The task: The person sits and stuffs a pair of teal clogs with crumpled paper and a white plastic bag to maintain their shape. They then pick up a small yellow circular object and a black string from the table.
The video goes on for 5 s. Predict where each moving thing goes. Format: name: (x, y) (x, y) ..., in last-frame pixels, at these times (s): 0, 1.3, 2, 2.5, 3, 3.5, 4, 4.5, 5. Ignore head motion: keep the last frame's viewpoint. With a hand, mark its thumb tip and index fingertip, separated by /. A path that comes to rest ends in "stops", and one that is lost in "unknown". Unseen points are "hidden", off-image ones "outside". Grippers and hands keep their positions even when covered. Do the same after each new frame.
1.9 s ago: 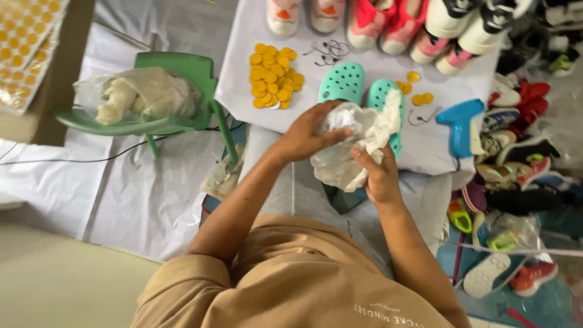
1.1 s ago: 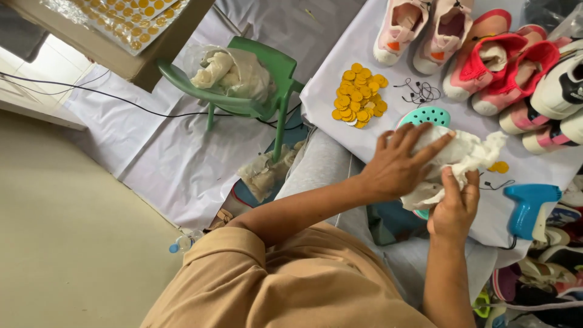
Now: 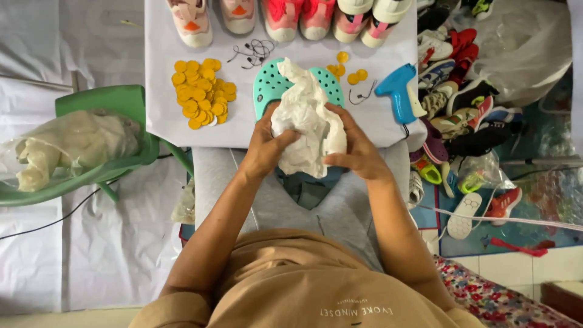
crumpled white plastic bag: (305, 123) (325, 128) (311, 125) (305, 122) (306, 121) (312, 116) (318, 111) (323, 111) (332, 112)
left hand: (300, 133)/(296, 103) (339, 146)/(330, 129) (315, 129)/(307, 104) (311, 131)/(285, 95) (320, 144)/(290, 95) (330, 135)/(297, 100) (329, 140)/(292, 86) (307, 129)/(303, 81) (313, 125)/(309, 91)
right hand: (322, 161)/(327, 103) (331, 123)/(329, 129) (315, 155)/(318, 114) (295, 167)/(323, 118) (326, 143)/(326, 123) (317, 141)/(330, 121) (327, 135)/(332, 124) (327, 144)/(329, 131) (334, 143)/(338, 127)

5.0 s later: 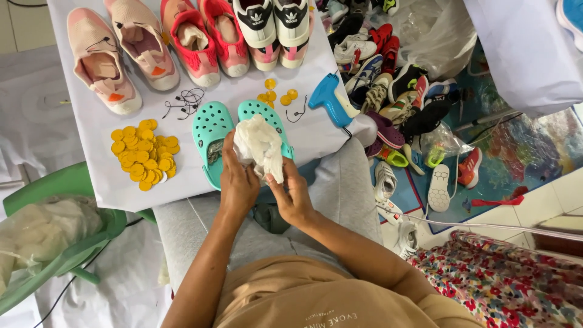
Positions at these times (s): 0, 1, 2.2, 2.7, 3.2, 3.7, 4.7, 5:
crumpled white plastic bag: (259, 146) (267, 159) (246, 170) (250, 177) (241, 185) (245, 182) (256, 184) (254, 196)
left hand: (248, 161)/(231, 133) (268, 177)/(235, 138) (252, 179)/(238, 153) (251, 179)/(238, 154) (250, 176)/(240, 162) (254, 171)/(244, 161) (270, 173)/(261, 167) (259, 169)/(263, 182)
right hand: (267, 175)/(267, 158) (267, 179)/(264, 164) (249, 204)/(261, 162) (253, 202)/(250, 175) (250, 205)/(239, 180) (260, 186)/(248, 196) (253, 221)/(250, 195) (253, 232)/(247, 205)

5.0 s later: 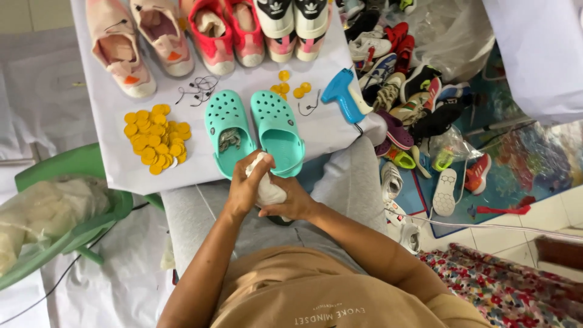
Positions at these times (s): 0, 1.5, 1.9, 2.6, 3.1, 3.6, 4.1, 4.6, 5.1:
crumpled white plastic bag: (265, 182) (275, 188) (273, 196) (288, 196) (276, 174) (276, 184) (278, 168) (269, 217) (280, 212)
left hand: (273, 156)/(276, 169) (247, 162)/(251, 175) (247, 161)/(258, 190) (311, 219)/(291, 168) (281, 178)/(273, 166) (290, 210)/(280, 157) (295, 174)/(279, 155) (272, 216)/(271, 208) (301, 211)/(296, 206)
right hand: (262, 218)/(258, 192) (295, 160)/(290, 167) (284, 180)/(281, 177) (294, 187)/(280, 154) (269, 217)/(263, 176) (268, 232)/(270, 222) (257, 234)/(248, 202) (287, 233)/(268, 202) (289, 246)/(275, 235)

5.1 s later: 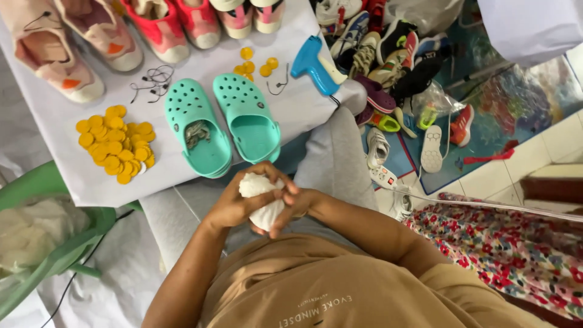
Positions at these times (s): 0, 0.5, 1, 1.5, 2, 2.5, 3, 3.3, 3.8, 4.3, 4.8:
crumpled white plastic bag: (261, 199) (255, 156) (251, 152) (262, 179) (261, 176) (273, 167) (263, 208) (295, 217) (243, 115) (207, 96) (220, 93)
left hand: (281, 195)/(276, 190) (266, 143)/(260, 140) (258, 128)/(255, 125) (259, 159)/(274, 119) (258, 121)/(265, 151) (268, 114)/(276, 142) (241, 196)/(288, 114) (310, 166)/(342, 160) (234, 50)/(242, 66) (134, 66)/(151, 67) (209, 84)/(214, 80)
right hand: (277, 231)/(262, 222) (246, 193)/(251, 178) (250, 179)/(254, 150) (276, 219)/(263, 211) (245, 197)/(256, 184) (257, 188)/(259, 172) (288, 244)/(249, 241) (284, 214)/(282, 248) (237, 137)/(234, 134) (226, 126)/(230, 94) (235, 114)/(240, 106)

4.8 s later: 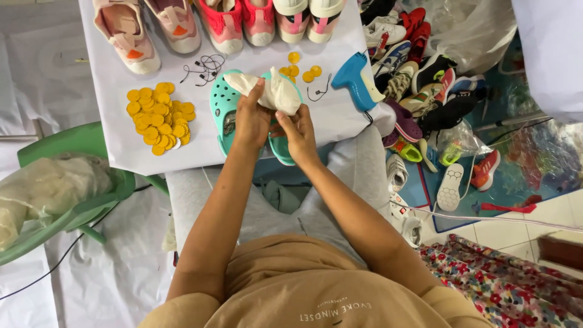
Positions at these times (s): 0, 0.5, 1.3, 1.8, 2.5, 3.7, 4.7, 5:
crumpled white plastic bag: (269, 92) (275, 104) (302, 106) (296, 126) (312, 103) (280, 148) (282, 124) (286, 122)
left hand: (261, 82)/(265, 79) (274, 97)/(277, 95) (313, 118)/(305, 96) (318, 143)/(329, 100) (313, 126)/(303, 105) (271, 156)/(271, 108) (271, 124)/(275, 101) (271, 123)/(277, 102)
right hand: (278, 113)/(283, 107) (298, 115)/(298, 106) (316, 121)/(307, 106) (286, 164)/(278, 140) (293, 132)/(295, 123) (281, 178)/(286, 133) (282, 151)/(277, 128) (288, 139)/(284, 122)

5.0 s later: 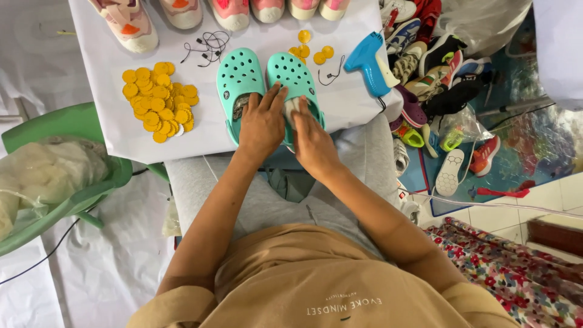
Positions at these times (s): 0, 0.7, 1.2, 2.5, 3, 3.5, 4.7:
black string loop: (331, 75) (331, 75) (331, 75) (331, 75) (331, 75) (331, 75) (321, 89)
left hand: (278, 110)/(285, 88) (279, 110)/(287, 86) (276, 113)/(286, 88) (248, 125)/(246, 108) (259, 145)/(246, 144) (262, 146)/(248, 144) (263, 148)/(249, 146)
right hand: (297, 128)/(292, 110) (273, 165)/(288, 131) (274, 163)/(288, 122) (287, 148)/(293, 116) (289, 144)/(302, 143) (283, 147)/(297, 134) (326, 97)/(323, 84)

